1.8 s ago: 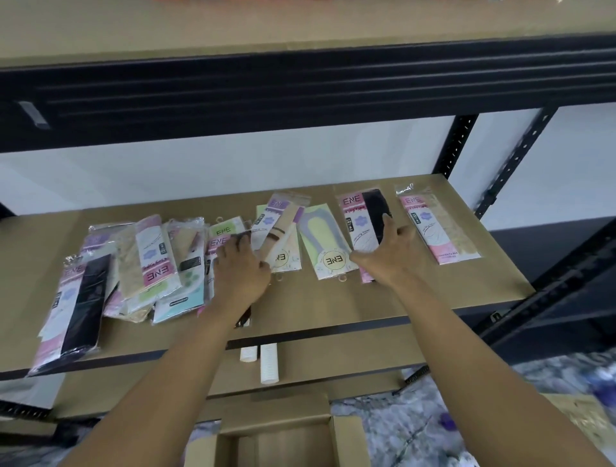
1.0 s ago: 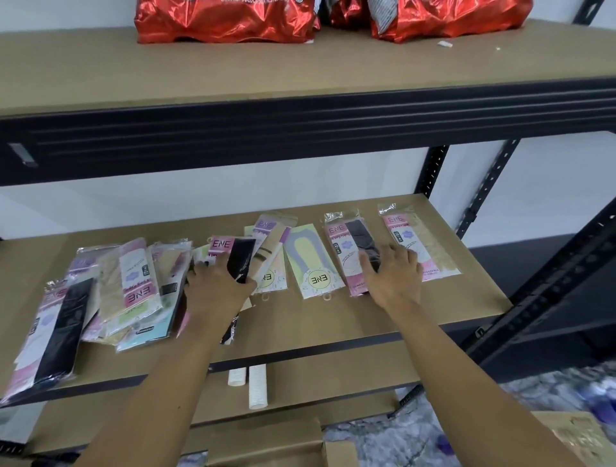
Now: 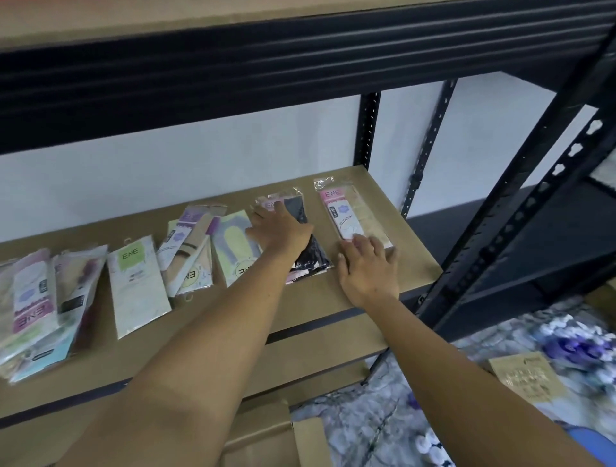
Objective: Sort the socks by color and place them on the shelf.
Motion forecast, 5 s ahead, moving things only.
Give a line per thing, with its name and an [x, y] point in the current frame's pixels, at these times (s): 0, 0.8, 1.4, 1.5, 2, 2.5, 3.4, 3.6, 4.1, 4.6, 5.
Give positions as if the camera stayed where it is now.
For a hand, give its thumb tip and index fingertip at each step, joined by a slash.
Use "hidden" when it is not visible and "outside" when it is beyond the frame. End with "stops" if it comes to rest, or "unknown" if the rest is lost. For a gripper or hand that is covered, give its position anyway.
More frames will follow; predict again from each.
purple liner socks on green card: [236, 246] [236, 246] [223, 251] [220, 254] [201, 271] [186, 265] [98, 292] [98, 292] [168, 290] [64, 350] outside
beige sock pack with pink label: [23, 303] [23, 303] [23, 303] [23, 303] [23, 303] [0, 301] [106, 272] [160, 284] [275, 279] [263, 290] [244, 296]
striped beige sock pack with purple label: [188, 246] [188, 246] [188, 246] [174, 239] [154, 239] [149, 248] stops
white sock pack with green label: [138, 285] [138, 285] [138, 285] [99, 282] [71, 275] [28, 311] stops
left hand: [313, 219]/[276, 207] [266, 226]/[246, 224] [184, 270]/[174, 255] [177, 270]/[166, 255] [157, 270]/[150, 262] [64, 289]/outside [116, 330]/[78, 277] [173, 350]/[136, 288] [248, 343]/[231, 282] [164, 329]/[182, 299] [58, 292]/[73, 259]
right hand: [342, 254]/[343, 246] [342, 249]/[344, 242] [218, 291]/[230, 271] [217, 293]/[228, 274] [197, 312]/[220, 294] [196, 289]/[223, 276] [130, 268]/[139, 280] [181, 266]/[178, 266] [279, 256]/[272, 247] [269, 268]/[265, 261] [247, 275]/[242, 269]

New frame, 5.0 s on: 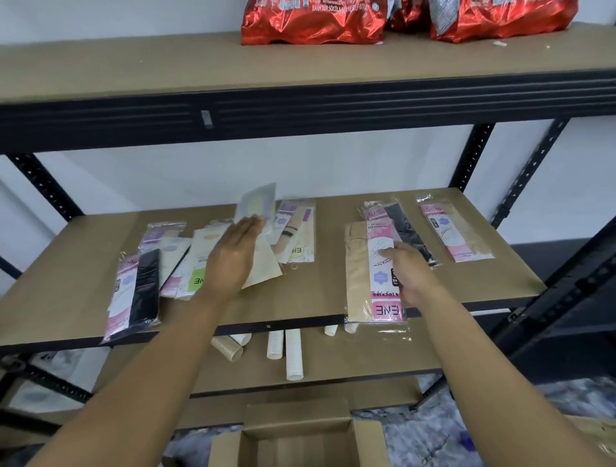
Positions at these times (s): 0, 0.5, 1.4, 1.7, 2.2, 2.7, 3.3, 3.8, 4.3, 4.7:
purple liner socks on green card: [256, 210] [220, 237] stops
beige sock pack with pink label: [374, 272] [353, 283] [356, 238] [353, 243] [339, 248] stops
pink liner socks on green card: [303, 241] [303, 241] [303, 241] [303, 241] [303, 241] [303, 241] [297, 230] [296, 205] [266, 267] [240, 266]
peach liner socks on green card: [201, 260] [201, 260] [201, 260] [201, 260] [201, 260] [201, 260] [201, 260] [201, 260] [201, 260] [161, 265]
striped beige sock pack with purple label: [288, 229] [288, 229] [288, 229] [288, 229] [282, 220] [257, 223] stops
left hand: [239, 244]/[255, 221] [274, 245]/[266, 229] [334, 269]/[334, 264] [299, 243]/[300, 230] [297, 248]/[285, 229] [279, 245]/[260, 231] [310, 255]/[292, 242] [281, 231]/[284, 224] [213, 272]/[236, 259] [194, 300]/[172, 257]
right hand: [379, 256]/[373, 251] [353, 262]/[351, 246] [369, 253]/[376, 228] [355, 246]/[363, 225] [340, 259]/[335, 242] [334, 259]/[333, 249] [336, 261]/[335, 252] [336, 263]/[339, 254] [298, 230]/[292, 248] [260, 274]/[257, 265]

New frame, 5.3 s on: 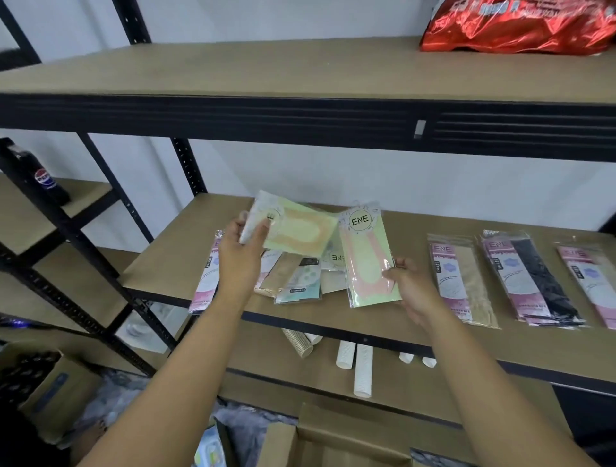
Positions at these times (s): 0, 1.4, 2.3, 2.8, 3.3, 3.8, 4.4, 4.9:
black sock pack with pink label: [208, 276] [208, 276] [208, 276] [208, 276] [208, 276] [208, 276] [208, 276] [215, 264]
purple liner socks on green card: [333, 252] [333, 252] [320, 226] [332, 260] [341, 260] [387, 254] [362, 256] hidden
pink liner socks on green card: [368, 255] [387, 264] [394, 254] [380, 249] [379, 264] [414, 262] [381, 265] [382, 268]
peach liner socks on green card: [291, 225] [359, 277] [369, 263] [349, 249] [354, 258] [391, 265] hidden hidden
left hand: [267, 223]/[263, 221] [307, 244]/[316, 242] [303, 228]/[314, 220] [317, 219]/[321, 221] [328, 238]/[337, 225] [369, 271]/[362, 246] [329, 245]/[338, 238] [221, 261]/[209, 257]
right hand: [384, 273]/[383, 263] [400, 271]/[402, 265] [406, 263]/[404, 259] [394, 254]/[398, 259] [390, 269]/[384, 265] [422, 272]/[419, 264] [399, 271]/[403, 266] [312, 247]/[327, 242]

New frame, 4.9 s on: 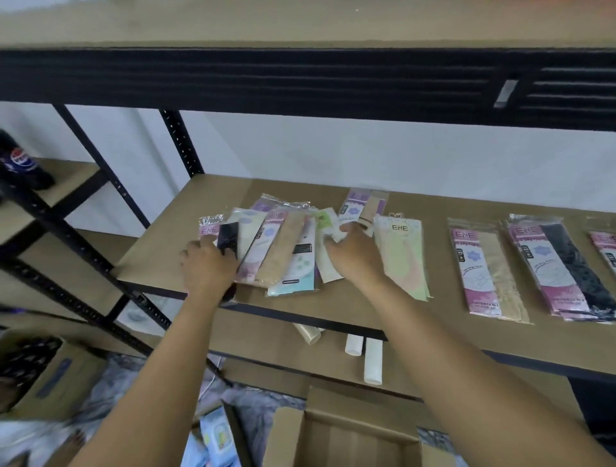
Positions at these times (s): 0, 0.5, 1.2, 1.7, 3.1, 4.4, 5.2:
black sock pack with pink label: [218, 252] [214, 262] [311, 229] [521, 268] [577, 266] [564, 266] [552, 264]
beige sock pack with pink label: [273, 246] [268, 244] [401, 242] outside outside outside outside
left hand: [224, 251]/[211, 247] [222, 259]/[195, 261] [295, 223]/[300, 219] [498, 264]/[513, 259] [581, 263]/[569, 251] [604, 274]/[557, 250] [565, 269]/[564, 242]
right hand: [326, 236]/[342, 229] [264, 250]/[310, 222] [399, 249]/[400, 238] outside outside outside [587, 276]/[590, 253]

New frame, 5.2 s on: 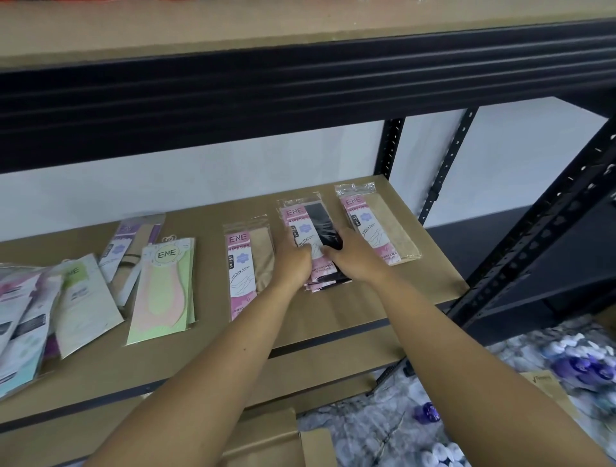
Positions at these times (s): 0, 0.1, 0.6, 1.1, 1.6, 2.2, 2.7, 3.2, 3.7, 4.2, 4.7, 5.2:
black sock pack with pink label: [314, 241] [314, 241] [317, 240] [316, 239] [317, 237] [318, 235] [326, 233] stops
beige sock pack with pink label: [13, 313] [13, 313] [13, 313] [13, 313] [13, 313] [13, 313] [13, 313] [13, 313] [18, 317] outside outside outside
fishnet sock pack with blue label: [29, 335] [29, 335] [29, 335] [29, 335] [29, 335] [29, 335] [29, 335] [29, 335] [27, 337] outside outside outside
left hand: [304, 248]/[301, 223] [305, 250]/[300, 221] [324, 291]/[309, 250] [318, 287]/[307, 248] [318, 279]/[305, 245] [315, 288]/[302, 243] [209, 288]/[209, 262] outside outside outside outside outside
right hand: [321, 248]/[326, 225] [321, 247]/[328, 229] [333, 289]/[328, 250] [334, 282]/[328, 248] [342, 273]/[337, 243] [348, 284]/[337, 243] [268, 269]/[264, 242] [58, 358]/[74, 334] outside/[49, 321] [41, 322]/[29, 304] [9, 390]/[36, 360] outside/[70, 307]

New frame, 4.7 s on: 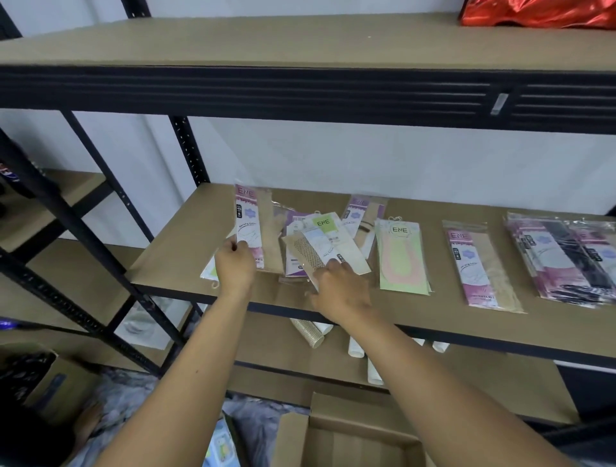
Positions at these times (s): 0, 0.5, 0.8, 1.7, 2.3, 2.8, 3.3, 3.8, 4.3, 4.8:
beige sock pack with pink label: [257, 229] [257, 231] [258, 233] [261, 222] [330, 239] [343, 247] [335, 250] [350, 253] [376, 253] [534, 285]
fishnet sock pack with blue label: [313, 252] [314, 260] [323, 262] [311, 267] [299, 267] stops
white sock pack with green label: [214, 268] [214, 268] [214, 268] [214, 268] [214, 268] [244, 237] [210, 238] [203, 246] stops
striped beige sock pack with purple label: [272, 220] [272, 220] [272, 220] [272, 220] [272, 220] [272, 220] [272, 220] [264, 234] [271, 199] [441, 250]
left hand: [239, 248]/[249, 250] [236, 253]/[249, 248] [237, 255]/[249, 246] [241, 249]/[253, 240] [301, 260]/[311, 253] [251, 257]/[232, 246] [228, 244]/[202, 245] [274, 242]/[244, 225] [270, 197]/[260, 179] [420, 242]/[429, 221]
right hand: [311, 288]/[321, 275] [305, 273]/[342, 246] [320, 279]/[345, 244] [349, 260]/[300, 249] [335, 255]/[335, 242] [349, 260]/[349, 247] [341, 261]/[344, 245] [357, 266]/[355, 251] [384, 268]/[386, 253] [555, 308]/[548, 288]

